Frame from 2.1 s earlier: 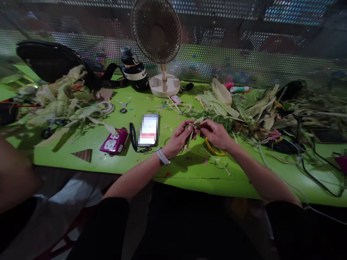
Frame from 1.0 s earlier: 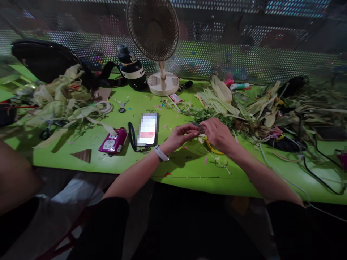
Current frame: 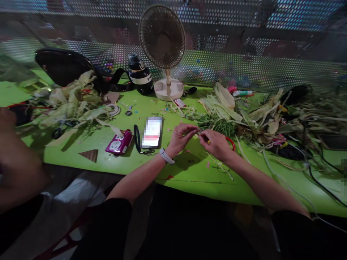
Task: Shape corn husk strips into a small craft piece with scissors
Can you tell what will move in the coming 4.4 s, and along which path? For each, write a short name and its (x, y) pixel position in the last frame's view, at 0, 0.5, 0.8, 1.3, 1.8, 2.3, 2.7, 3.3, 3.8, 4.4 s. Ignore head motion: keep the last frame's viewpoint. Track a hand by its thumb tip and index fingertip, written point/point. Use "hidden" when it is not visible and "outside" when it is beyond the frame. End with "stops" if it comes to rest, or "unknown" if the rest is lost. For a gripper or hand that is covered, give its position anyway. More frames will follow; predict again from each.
left hand: (198, 131)/(198, 129) (198, 131)/(200, 129) (199, 133)/(200, 131) (200, 133)/(200, 132) (200, 137)/(198, 137) (199, 140)/(198, 140) (200, 141)/(200, 139) (200, 141)/(199, 137) (198, 137)/(196, 134) (197, 136)/(196, 134)
right hand: (200, 138)/(200, 140) (198, 135)/(200, 139) (201, 135)/(200, 140) (201, 140)/(199, 141) (198, 146)/(200, 147) (200, 141)/(202, 143) (202, 141)/(202, 142) (203, 140)/(203, 142) (202, 141)/(203, 141) (205, 139)/(204, 141)

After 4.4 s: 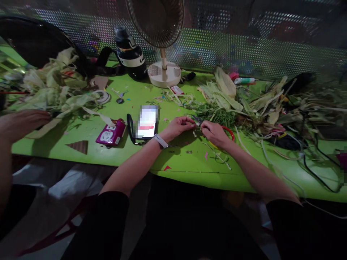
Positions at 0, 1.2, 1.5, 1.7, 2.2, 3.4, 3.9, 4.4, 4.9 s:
right hand: (203, 130)/(203, 132) (198, 128)/(197, 129) (195, 130)/(197, 133) (195, 130)/(197, 133) (196, 128)/(195, 129) (198, 129)/(196, 128) (198, 129)/(197, 129) (198, 127)/(197, 128) (198, 124)/(199, 127)

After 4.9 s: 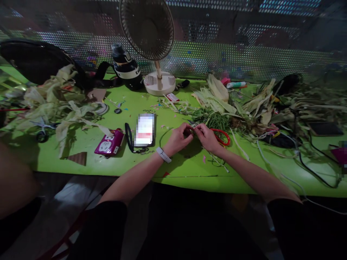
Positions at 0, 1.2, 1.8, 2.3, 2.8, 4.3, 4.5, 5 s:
right hand: (194, 129)/(196, 132) (194, 130)/(195, 128) (195, 126)/(196, 129) (196, 135)/(195, 134) (197, 133)/(197, 135) (198, 134)/(198, 137) (199, 136)/(199, 138) (194, 138)/(195, 138)

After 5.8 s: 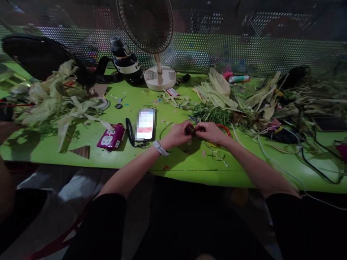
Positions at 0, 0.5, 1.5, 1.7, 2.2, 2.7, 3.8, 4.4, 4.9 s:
left hand: (190, 137)/(193, 130) (189, 140)/(191, 135) (188, 138)/(190, 136) stops

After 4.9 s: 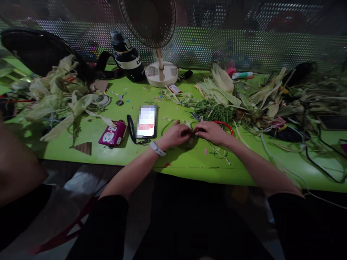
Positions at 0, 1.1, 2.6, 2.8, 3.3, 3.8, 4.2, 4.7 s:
right hand: (196, 134)/(194, 134) (196, 136)/(195, 136) (198, 136)/(197, 135) (199, 135)/(200, 137) (199, 136)/(198, 134) (200, 137)/(201, 139) (200, 137)/(198, 136) (197, 136)/(199, 140)

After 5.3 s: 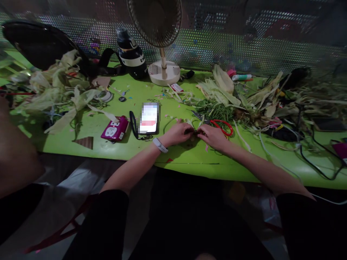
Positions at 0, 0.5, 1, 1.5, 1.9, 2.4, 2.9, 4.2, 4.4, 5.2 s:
left hand: (192, 134)/(193, 135) (191, 134)/(192, 135) (189, 136)/(188, 136) (192, 138)/(190, 136) (192, 132)/(189, 134) (189, 133)/(193, 131) (189, 129)/(189, 131) (197, 127)/(190, 137) (199, 123)/(191, 133) (199, 125)/(191, 135)
right hand: (198, 135)/(197, 133) (200, 136)/(203, 137) (205, 136)/(208, 136) (204, 136)/(206, 136) (204, 133)/(205, 132) (209, 133)/(203, 135) (207, 128)/(207, 130) (210, 126)/(211, 130) (210, 118)/(211, 123) (199, 129)/(200, 133)

